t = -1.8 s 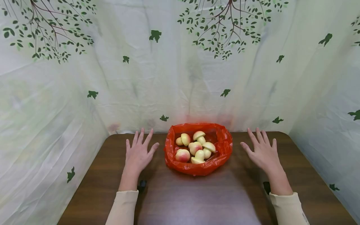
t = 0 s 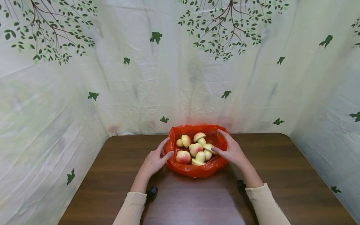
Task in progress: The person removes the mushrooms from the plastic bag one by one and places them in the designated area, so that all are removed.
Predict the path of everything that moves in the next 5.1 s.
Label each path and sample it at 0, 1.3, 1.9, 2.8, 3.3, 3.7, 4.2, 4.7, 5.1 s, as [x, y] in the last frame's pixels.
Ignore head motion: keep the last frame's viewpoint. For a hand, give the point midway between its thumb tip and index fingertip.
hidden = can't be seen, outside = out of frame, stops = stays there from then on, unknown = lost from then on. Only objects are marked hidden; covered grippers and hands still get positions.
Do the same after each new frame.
cream toy mushroom with pink-tinged cap: [209, 151] [208, 150] [208, 151] [210, 148] [212, 143] [218, 139] [233, 133] [243, 131] [244, 133]
right hand: [210, 139] [204, 148] [205, 148] [207, 145] [210, 142] [217, 137] [232, 132] [241, 130] [243, 132]

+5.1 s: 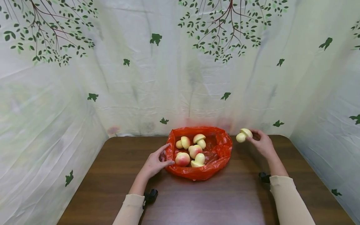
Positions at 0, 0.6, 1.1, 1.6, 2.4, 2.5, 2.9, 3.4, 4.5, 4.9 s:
cream toy mushroom with pink-tinged cap: [244, 135] [242, 140] [242, 141] stops
right hand: [242, 134] [239, 138] [239, 140] [239, 140] [241, 135] [240, 133] [237, 126] [225, 125] [205, 133] [203, 135]

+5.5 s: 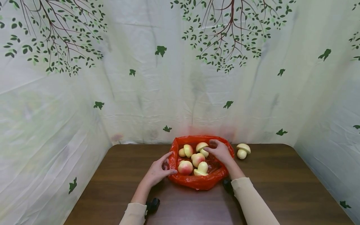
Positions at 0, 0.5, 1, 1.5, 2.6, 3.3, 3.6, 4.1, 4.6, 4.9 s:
cream toy mushroom with pink-tinged cap: [202, 148] [202, 148] [202, 149] [203, 148] [212, 142] [229, 140] [236, 139] [247, 140] [255, 141] [258, 143]
right hand: [201, 144] [198, 145] [198, 147] [200, 145] [210, 138] [227, 136] [234, 135] [245, 136] [254, 138] [256, 140]

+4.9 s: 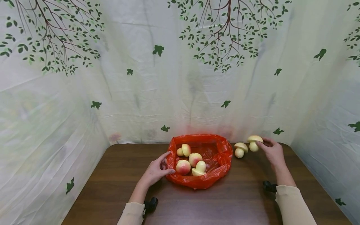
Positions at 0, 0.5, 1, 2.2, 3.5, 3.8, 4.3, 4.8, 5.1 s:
cream toy mushroom with pink-tinged cap: [255, 142] [256, 146] [256, 147] [255, 151] stops
right hand: [253, 139] [255, 143] [255, 145] [253, 147] [252, 132] [246, 129] [235, 127] [222, 128] [214, 130]

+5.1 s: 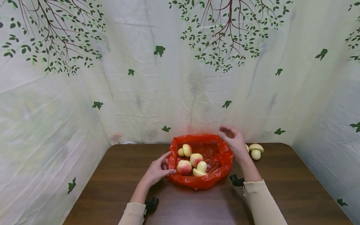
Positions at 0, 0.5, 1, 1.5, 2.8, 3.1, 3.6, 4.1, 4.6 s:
cream toy mushroom with pink-tinged cap: [196, 159] [196, 159] [196, 159] [196, 159] [196, 160] [196, 160] [197, 157] [200, 153] [203, 148]
right hand: [215, 130] [203, 138] [198, 144] [194, 149] [192, 157] [192, 157] [193, 154] [196, 149] [200, 144]

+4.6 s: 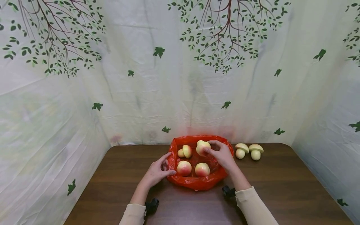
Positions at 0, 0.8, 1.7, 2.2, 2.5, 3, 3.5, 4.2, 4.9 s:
cream toy mushroom with pink-tinged cap: [203, 148] [218, 141] [244, 139] [257, 139] [263, 140] [271, 145] [273, 149] [272, 153] [271, 154]
right hand: [200, 145] [215, 139] [243, 136] [255, 137] [261, 139] [269, 142] [272, 147] [272, 151] [271, 151]

